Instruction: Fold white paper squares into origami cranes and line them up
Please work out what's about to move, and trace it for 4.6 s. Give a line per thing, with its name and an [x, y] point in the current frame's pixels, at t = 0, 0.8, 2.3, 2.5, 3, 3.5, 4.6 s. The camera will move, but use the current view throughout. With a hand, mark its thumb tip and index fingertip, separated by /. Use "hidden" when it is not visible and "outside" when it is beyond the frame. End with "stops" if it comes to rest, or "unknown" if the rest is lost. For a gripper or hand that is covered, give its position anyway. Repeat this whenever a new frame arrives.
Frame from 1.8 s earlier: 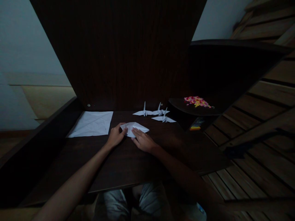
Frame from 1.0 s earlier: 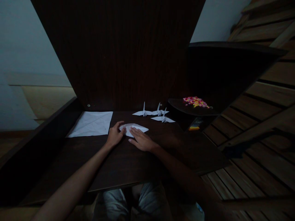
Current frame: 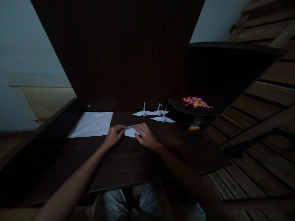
left hand: [123, 130]/[127, 128] [126, 135]/[131, 127] [133, 136]/[131, 129] [133, 137]/[130, 129] [130, 135]/[130, 129] [128, 133]/[130, 129] [126, 128]/[125, 128]
right hand: [135, 134]/[131, 128] [132, 139]/[130, 130] [137, 133]/[142, 126] [138, 131]/[141, 127] [142, 130]/[141, 131] [137, 133]/[135, 129] [137, 130]/[137, 129]

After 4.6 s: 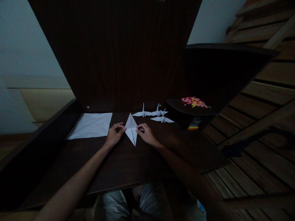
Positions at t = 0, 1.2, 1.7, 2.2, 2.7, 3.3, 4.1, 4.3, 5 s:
partly folded white origami paper: [132, 129] [134, 131] [133, 134] [134, 134] [133, 134] [134, 136] [136, 143] [135, 138] [134, 130]
left hand: [126, 128]/[125, 129] [130, 130]/[123, 122] [132, 132]/[128, 125] [133, 132]/[129, 126] [134, 133]/[129, 125] [134, 136]/[130, 125] [136, 142]/[135, 128] [135, 138]/[132, 126] [130, 130]/[127, 129]
right hand: [137, 130]/[136, 129] [137, 130]/[140, 124] [135, 133]/[138, 125] [135, 131]/[139, 123] [135, 132]/[138, 124] [135, 132]/[136, 125] [138, 128]/[140, 123] stops

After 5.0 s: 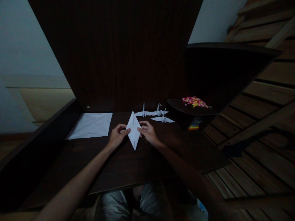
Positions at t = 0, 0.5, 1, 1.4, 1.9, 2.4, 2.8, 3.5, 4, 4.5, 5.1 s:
partly folded white origami paper: [134, 130] [133, 130] [132, 131] [131, 132] [131, 132] [132, 135] [132, 136] [130, 132] [130, 132] [133, 138] [137, 134]
left hand: [131, 130]/[127, 129] [132, 131]/[127, 126] [133, 132]/[130, 125] [134, 134]/[131, 125] [133, 134]/[131, 125] [135, 136]/[133, 127] [135, 137]/[134, 128] [131, 131]/[129, 124] [132, 131]/[130, 125] [135, 137]/[133, 124] [134, 133]/[130, 130]
right hand: [138, 129]/[140, 124] [137, 129]/[140, 125] [136, 130]/[139, 127] [139, 128]/[138, 127] [137, 128]/[138, 127] [134, 133]/[137, 133] [136, 130]/[137, 132] [132, 135]/[135, 138] [133, 136]/[135, 137] [133, 134]/[133, 136] [136, 130]/[136, 129]

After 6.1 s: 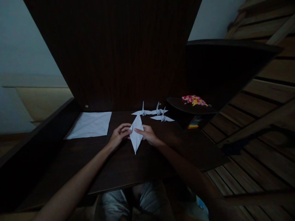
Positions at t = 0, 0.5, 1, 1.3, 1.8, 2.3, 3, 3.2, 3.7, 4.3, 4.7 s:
partly folded white origami paper: [137, 133] [134, 135] [134, 134] [133, 131] [131, 133] [131, 132] [131, 135] [131, 134] [131, 135] [133, 135] [134, 135]
left hand: [132, 131]/[131, 126] [134, 133]/[129, 126] [134, 133]/[132, 125] [133, 134]/[130, 123] [130, 135]/[132, 132] [129, 134]/[130, 132] [128, 134]/[130, 126] [129, 134]/[129, 129] [128, 134]/[130, 133] [133, 140]/[134, 138] [133, 140]/[134, 138]
right hand: [135, 129]/[134, 130] [133, 131]/[134, 132] [134, 130]/[137, 126] [135, 131]/[138, 125] [135, 133]/[135, 132] [135, 134]/[131, 133] [135, 138]/[131, 138] [134, 138]/[132, 137] [134, 138]/[133, 139] [137, 139]/[132, 136] [138, 137]/[133, 135]

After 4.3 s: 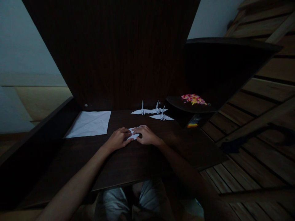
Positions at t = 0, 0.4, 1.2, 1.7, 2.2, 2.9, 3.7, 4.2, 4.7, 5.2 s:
partly folded white origami paper: [132, 134] [133, 134] [133, 133] [134, 129] [131, 125] [135, 131] [136, 133] [138, 136] [137, 139] [129, 128]
left hand: [133, 139]/[133, 137] [132, 138]/[134, 137] [134, 140]/[134, 130] [129, 129]/[131, 127] [130, 127]/[130, 126] [131, 128]/[133, 130] [135, 134]/[136, 133] [137, 140]/[138, 136] [138, 136]/[138, 139] [131, 127]/[131, 128]
right hand: [137, 138]/[132, 135] [138, 136]/[132, 134] [137, 130]/[134, 130] [144, 123]/[144, 116] [136, 126]/[138, 128] [135, 128]/[136, 128] [134, 128]/[135, 128] [136, 127]/[137, 128] [133, 130]/[135, 131] [138, 123]/[136, 127]

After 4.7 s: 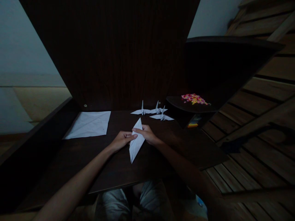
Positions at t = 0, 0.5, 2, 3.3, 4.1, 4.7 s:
partly folded white origami paper: [137, 139] [129, 129] [134, 140] [131, 130] stops
left hand: [138, 137]/[138, 139] [131, 128]/[131, 128] [137, 141]/[139, 139] [131, 128]/[133, 131] [131, 130]/[127, 128] [133, 130]/[130, 133]
right hand: [133, 130]/[135, 131] [138, 124]/[136, 128] [136, 125]/[138, 134] [133, 130]/[136, 132] [134, 130]/[138, 126] [133, 130]/[137, 127]

